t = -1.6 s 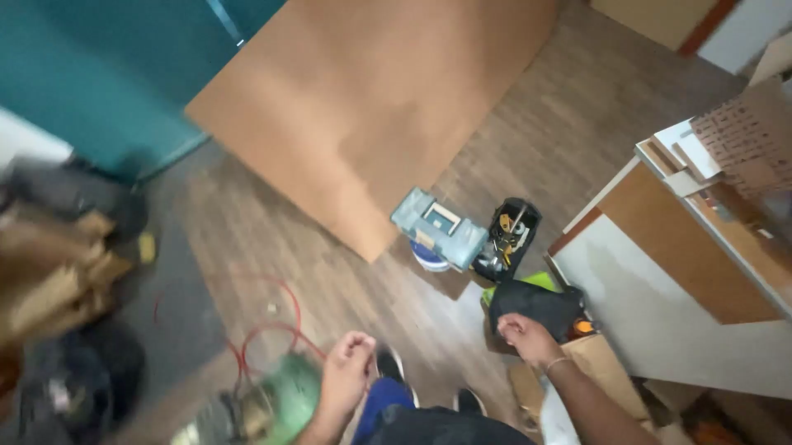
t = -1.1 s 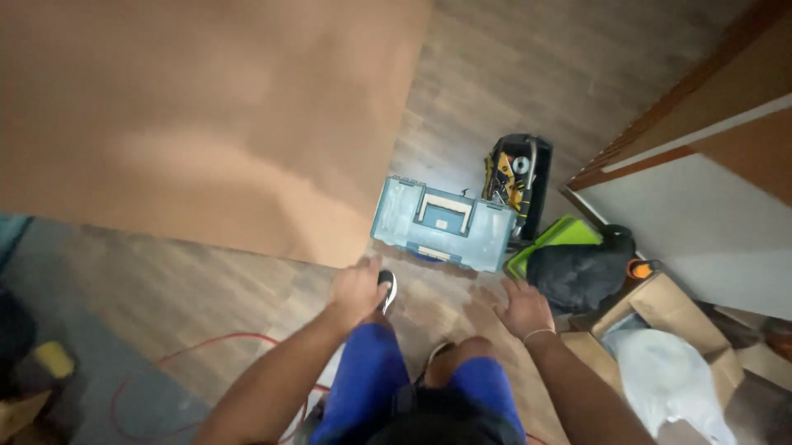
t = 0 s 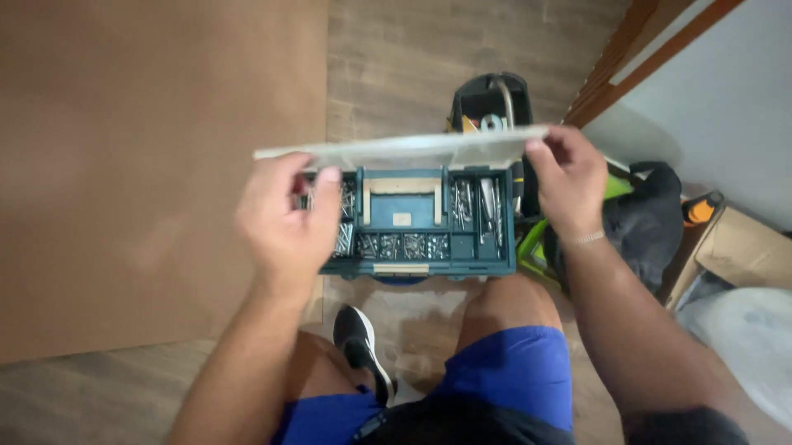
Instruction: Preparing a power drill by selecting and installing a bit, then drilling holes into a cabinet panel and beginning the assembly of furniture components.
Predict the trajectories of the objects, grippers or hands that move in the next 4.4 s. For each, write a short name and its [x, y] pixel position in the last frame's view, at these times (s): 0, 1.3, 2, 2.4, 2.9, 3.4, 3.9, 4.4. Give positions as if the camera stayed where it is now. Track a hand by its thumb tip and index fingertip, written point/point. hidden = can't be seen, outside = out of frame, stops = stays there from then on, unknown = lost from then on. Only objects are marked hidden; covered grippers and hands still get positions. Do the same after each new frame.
translucent toolbox lid: [402, 148] [396, 129] [395, 131] [394, 133] [394, 133] [391, 139] [405, 211] [404, 226]
silver drill bit: hidden hidden hidden hidden hidden [416, 217] [382, 238] [416, 225]
left hand: [337, 169]/[319, 158] [460, 210]/[453, 203] [452, 213]/[452, 210] [464, 227]/[464, 224] [470, 224]/[462, 227] [409, 195]/[415, 204] [379, 218]/[390, 227] [413, 198]/[421, 199]
right hand: [527, 144]/[534, 133] [504, 156]/[505, 151] [503, 162]/[502, 156] [504, 164]/[503, 158] [502, 164]/[501, 157] [503, 164]/[500, 159] [503, 190]/[492, 180] [417, 221]/[419, 210]

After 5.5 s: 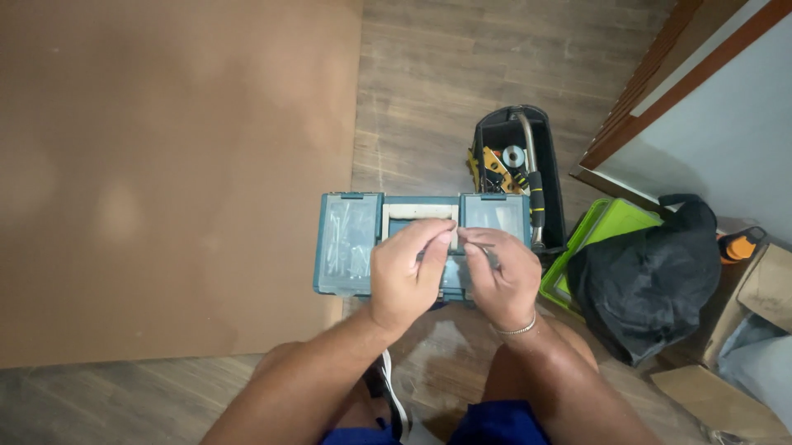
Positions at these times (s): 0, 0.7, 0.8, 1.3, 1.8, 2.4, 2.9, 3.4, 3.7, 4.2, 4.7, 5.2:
translucent toolbox lid: [421, 245] [421, 245] [421, 245] [421, 245] [421, 245] [425, 253] [428, 233] [425, 165] stops
silver drill bit: [476, 245] hidden hidden hidden hidden [531, 293] [551, 297] [536, 245] [481, 231] hidden hidden hidden
dark drill bit: hidden hidden hidden hidden hidden hidden hidden hidden hidden hidden [467, 231] [493, 213]
long silver screw: [450, 230] hidden hidden hidden hidden hidden [261, 237] [301, 173] [303, 167] [304, 162] [303, 160] [303, 168]
left hand: [446, 232]/[456, 224] [467, 250]/[476, 245] [468, 250]/[478, 247] [447, 232]/[458, 230] [411, 264]/[408, 266] [346, 304]/[345, 262] [318, 256]/[314, 244] [320, 163]/[311, 146] [320, 155]/[316, 139] [323, 155]/[315, 140] [321, 152]/[317, 137] [324, 156]/[317, 145]
right hand: [467, 240]/[466, 241] [464, 241]/[458, 239] [465, 242]/[458, 242] [500, 230]/[503, 240] [524, 315]/[523, 320] [525, 309]/[523, 321] [550, 305]/[551, 309] [531, 262]/[534, 232] [480, 237]/[473, 220] [459, 229]/[469, 234] [466, 208]/[473, 214] [502, 188]/[501, 192]

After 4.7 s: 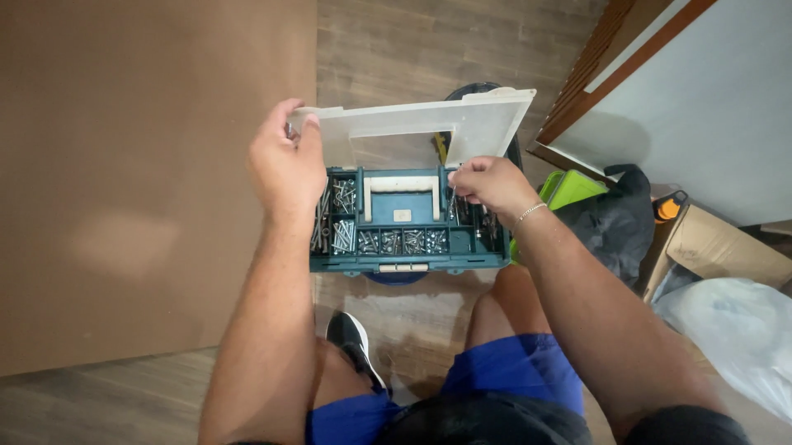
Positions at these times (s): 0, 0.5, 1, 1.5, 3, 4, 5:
translucent toolbox lid: [408, 130] [410, 135] [404, 221] [404, 221] [404, 221] hidden hidden
dark drill bit: [452, 201] [478, 182] [483, 200] [488, 221] hidden hidden hidden
left hand: [308, 121]/[302, 106] [312, 126]/[302, 115] [415, 195]/[434, 196] [492, 224]/[501, 211] unknown
right hand: [450, 179]/[456, 184] [487, 157]/[485, 162] [527, 215]/[515, 189] [488, 222]/[493, 211] unknown

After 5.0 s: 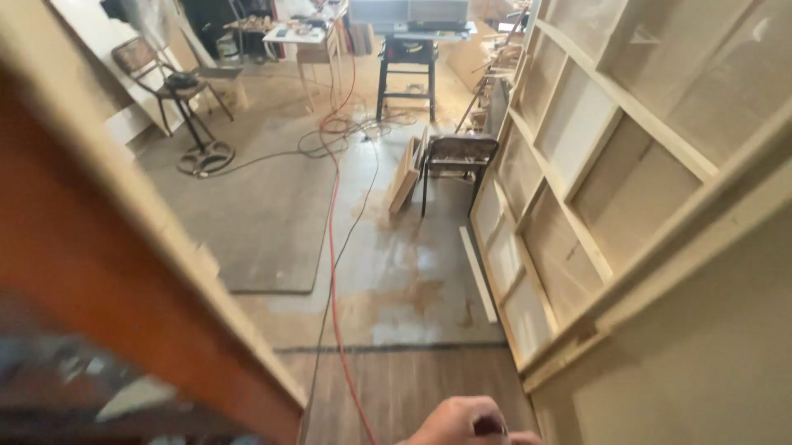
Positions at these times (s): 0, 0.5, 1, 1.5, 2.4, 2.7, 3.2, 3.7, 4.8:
dark drill bit: hidden hidden [381, 140] [356, 72] hidden hidden outside hidden hidden
long silver screw: hidden hidden [376, 158] [353, 99] hidden hidden [364, 21] stops
left hand: [504, 434]/[497, 440] [440, 204]/[423, 214] [370, 124]/[366, 129] [350, 73]/[350, 81] [357, 16]/[358, 16] [362, 5]/[366, 8] outside outside outside

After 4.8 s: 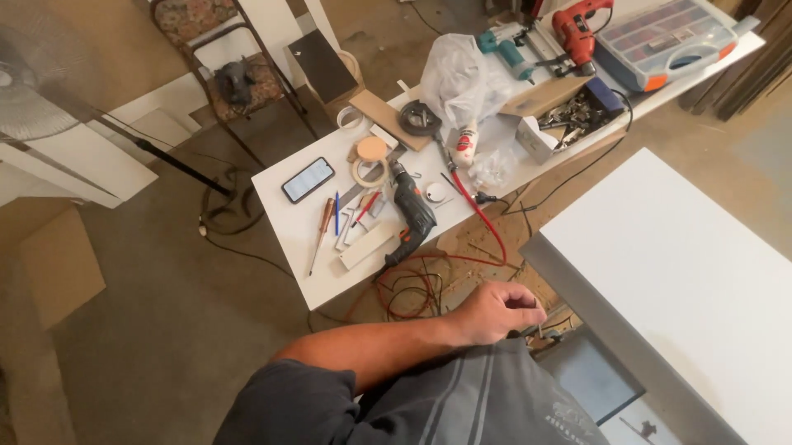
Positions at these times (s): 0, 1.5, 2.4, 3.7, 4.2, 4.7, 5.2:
black and orange power drill: [412, 213] [434, 243] [592, 414] outside outside outside outside
dark drill bit: hidden [657, 439] [769, 434] outside outside outside outside
long silver screw: [541, 326] outside stops
left hand: [548, 315]/[542, 311] [451, 247]/[444, 232] outside/[617, 439] outside outside outside outside
right hand: [687, 375]/[677, 349] [676, 443]/[654, 427] [774, 434]/[754, 428] outside outside/[656, 444] outside outside

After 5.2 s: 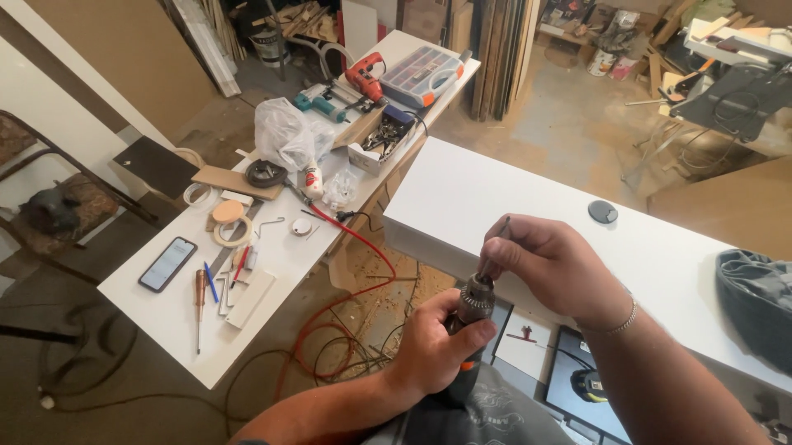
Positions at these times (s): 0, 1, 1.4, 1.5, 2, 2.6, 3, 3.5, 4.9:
black and orange power drill: [468, 340] [455, 338] [452, 336] [455, 338] [449, 340] [443, 339] [441, 340] [444, 333] [450, 304]
dark drill bit: [496, 245] [476, 246] [473, 250] [477, 252] [470, 255] [462, 256] [464, 256] [461, 256] [454, 220]
T-shaped chuck key: [526, 336] [526, 336] [526, 336] [526, 336] [526, 336] [526, 336] [526, 336] [526, 336] [487, 287]
left hand: [492, 324]/[474, 330] [470, 302]/[476, 288] [463, 300]/[472, 299] [453, 293]/[474, 290] [455, 302]/[462, 293] [448, 298]/[459, 291] [443, 292]/[457, 303] [438, 284]/[461, 292] [447, 249]/[455, 272]
right hand: [485, 246]/[488, 267] [463, 260]/[470, 271] [478, 254]/[465, 259] [469, 259]/[465, 266] [464, 265]/[464, 274] [456, 265]/[457, 273] [455, 263]/[454, 270] [475, 253]/[466, 252] [489, 277]/[499, 270]

